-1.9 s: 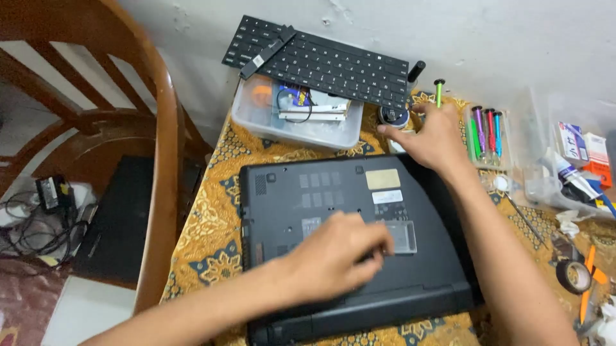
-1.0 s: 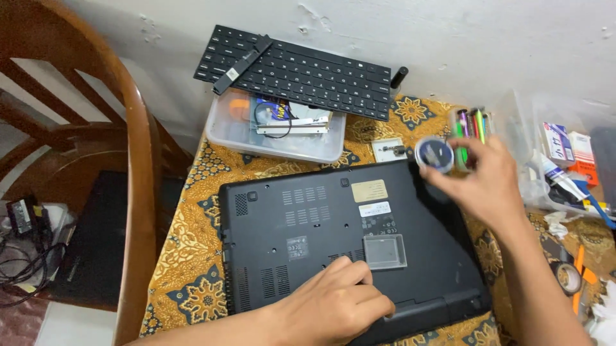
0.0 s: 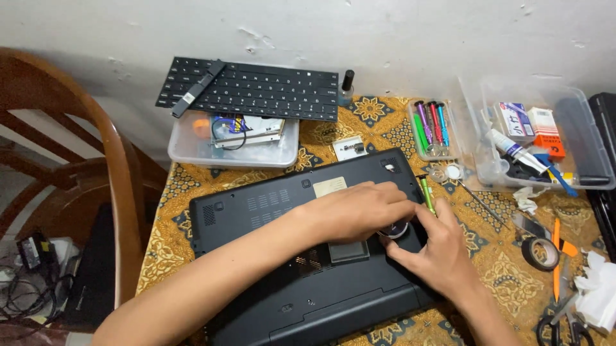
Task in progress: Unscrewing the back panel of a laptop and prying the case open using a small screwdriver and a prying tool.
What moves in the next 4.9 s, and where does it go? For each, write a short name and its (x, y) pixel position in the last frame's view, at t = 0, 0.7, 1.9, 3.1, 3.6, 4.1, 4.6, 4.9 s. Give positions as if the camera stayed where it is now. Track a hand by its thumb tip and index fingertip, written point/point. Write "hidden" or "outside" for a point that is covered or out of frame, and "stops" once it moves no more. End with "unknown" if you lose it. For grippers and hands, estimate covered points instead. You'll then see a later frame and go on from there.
green precision screwdriver: (428, 199) (432, 199) (443, 194) (416, 164) (446, 197) (477, 189) (487, 212) (478, 211)
round tin of screws: (395, 229) (393, 224) (406, 220) (378, 194) (364, 192) (354, 190) (354, 190) (352, 194)
round blue and silver tin lid: (395, 227) (393, 221) (407, 217) (383, 190) (409, 217) stops
short black cable with silver power jack: (390, 175) hidden (247, 100) stops
left hand: (383, 224)/(411, 216) (379, 200)/(390, 196) (368, 201)/(371, 189) (371, 216)/(375, 175) (357, 214)/(369, 174) (333, 199)/(351, 177) (322, 183)/(336, 179) (328, 198)/(349, 174)
right hand: (390, 243)/(407, 212) (391, 241)/(408, 203) (404, 240)/(417, 200) (380, 213)/(392, 173) (426, 214)/(429, 226) (464, 207)/(447, 199) (480, 230)/(481, 196) (465, 217)/(476, 192)

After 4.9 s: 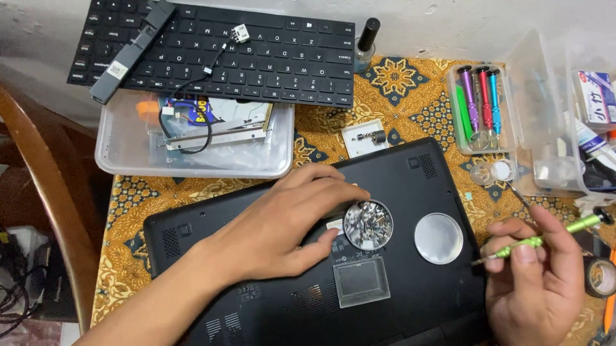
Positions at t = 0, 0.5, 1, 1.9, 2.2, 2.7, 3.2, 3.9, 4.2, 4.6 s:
green precision screwdriver: (539, 239) (524, 238) (524, 238) (525, 239) (525, 239) (521, 239) (526, 241) (522, 241) stops
left hand: (334, 232)/(366, 199) (327, 220)/(351, 215) (324, 212)/(340, 215) (309, 209)/(352, 207) (309, 208)/(350, 211) (315, 201)/(338, 207) (328, 212)/(351, 213) (334, 214)/(376, 225) (332, 210)/(355, 213) (330, 211)/(359, 210)
right hand: (521, 247)/(537, 210) (511, 236)/(554, 230) (511, 238)/(556, 232) (515, 236)/(553, 230) (516, 237)/(558, 229) (515, 235)/(558, 228) (516, 238)/(562, 231) (515, 238)/(559, 224) (518, 240)/(560, 226) (519, 238)/(555, 225)

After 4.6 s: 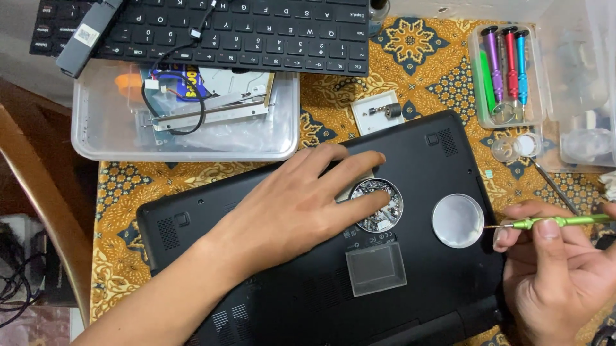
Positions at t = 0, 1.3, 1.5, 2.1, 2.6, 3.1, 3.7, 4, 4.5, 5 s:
left hand: (342, 194)/(376, 194) (315, 188)/(356, 189) (338, 197)/(369, 183) (307, 188)/(345, 189) (321, 187)/(352, 188) (349, 219)/(372, 212) (337, 201)/(345, 197) (351, 220)/(355, 200) (311, 193)/(356, 204) (312, 191)/(350, 205)
right hand: (548, 218)/(591, 204) (547, 217)/(593, 201) (543, 217)/(518, 218) stops

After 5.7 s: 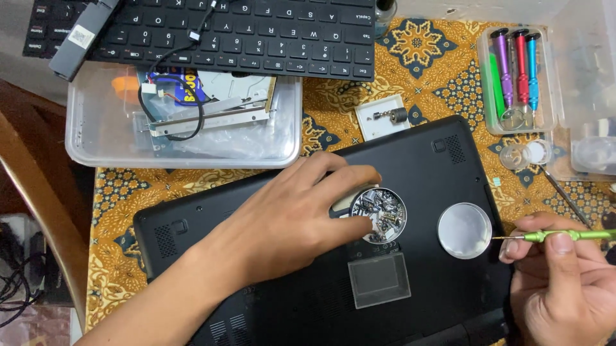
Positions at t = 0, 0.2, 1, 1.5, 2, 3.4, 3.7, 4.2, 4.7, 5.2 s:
green precision screwdriver: (556, 235) (556, 235) (556, 235) (556, 236) (556, 235) (558, 235) (558, 236) (558, 236) (563, 234) (580, 239)
round tin of screws: (378, 214) (377, 215) (377, 216) (377, 217) (380, 215) (379, 216) (380, 215) (382, 215) (385, 216) (390, 221)
left hand: (360, 231)/(363, 200) (383, 238)/(384, 189) (363, 227)/(382, 221) (325, 201)/(388, 203) (338, 203)/(392, 204) (306, 202)/(342, 199) (304, 207)/(354, 213) (308, 193)/(358, 190) (369, 200)/(362, 206) (366, 203)/(371, 210)
right hand: (555, 231)/(528, 227) (554, 233)/(528, 227) (557, 233)/(530, 231) (555, 232)/(531, 228) (554, 232)/(528, 228) (556, 230)/(528, 228) (556, 233)/(529, 236) (556, 231)/(528, 234) (557, 232)/(615, 220) (563, 234)/outside

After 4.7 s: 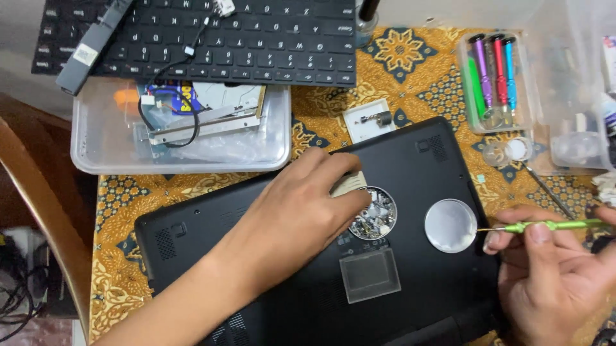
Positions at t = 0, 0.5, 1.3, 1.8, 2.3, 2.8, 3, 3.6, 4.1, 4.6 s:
green precision screwdriver: (543, 226) (556, 229) (483, 205) (453, 216) (448, 221) (460, 225) (460, 227) (452, 225) (451, 225) (448, 228)
round tin of screws: (372, 212) (378, 219) (366, 213) (383, 236) (385, 232) (391, 236) (391, 237) (390, 236) (390, 236) (386, 239)
left hand: (356, 198)/(350, 204) (355, 202)/(360, 209) (351, 238)/(381, 187) (376, 259)/(378, 206) (375, 268)/(361, 222) (373, 270)/(361, 215) (370, 273)/(359, 221) (363, 271)/(383, 246) (378, 266)/(384, 201) (373, 257)/(366, 236)
right hand: (537, 224)/(589, 211) (540, 226)/(596, 220) (467, 224)/(472, 214) (412, 258)/(425, 220) (412, 256)/(422, 220) (416, 261)/(435, 227) (416, 264)/(434, 229) (415, 260)/(431, 224) (416, 260)/(428, 225) (414, 259)/(424, 227)

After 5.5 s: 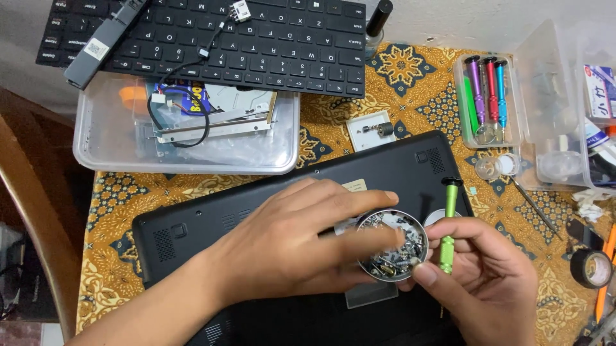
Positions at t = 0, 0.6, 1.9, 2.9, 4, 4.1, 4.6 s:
green precision screwdriver: (448, 237) (441, 237) (441, 234) (441, 235) (470, 278) (481, 270) (498, 262)
left hand: (380, 273)/(393, 241) (375, 271)/(382, 228) (376, 262)/(386, 250) (381, 270)/(376, 240) (379, 279)/(381, 223) (381, 283)/(384, 223) (381, 283)/(382, 230)
right hand: (414, 268)/(425, 237) (410, 268)/(418, 236) (412, 268)/(420, 234) (414, 268)/(421, 235) (417, 280)/(429, 267) (426, 271)/(441, 263) (443, 264)/(461, 254)

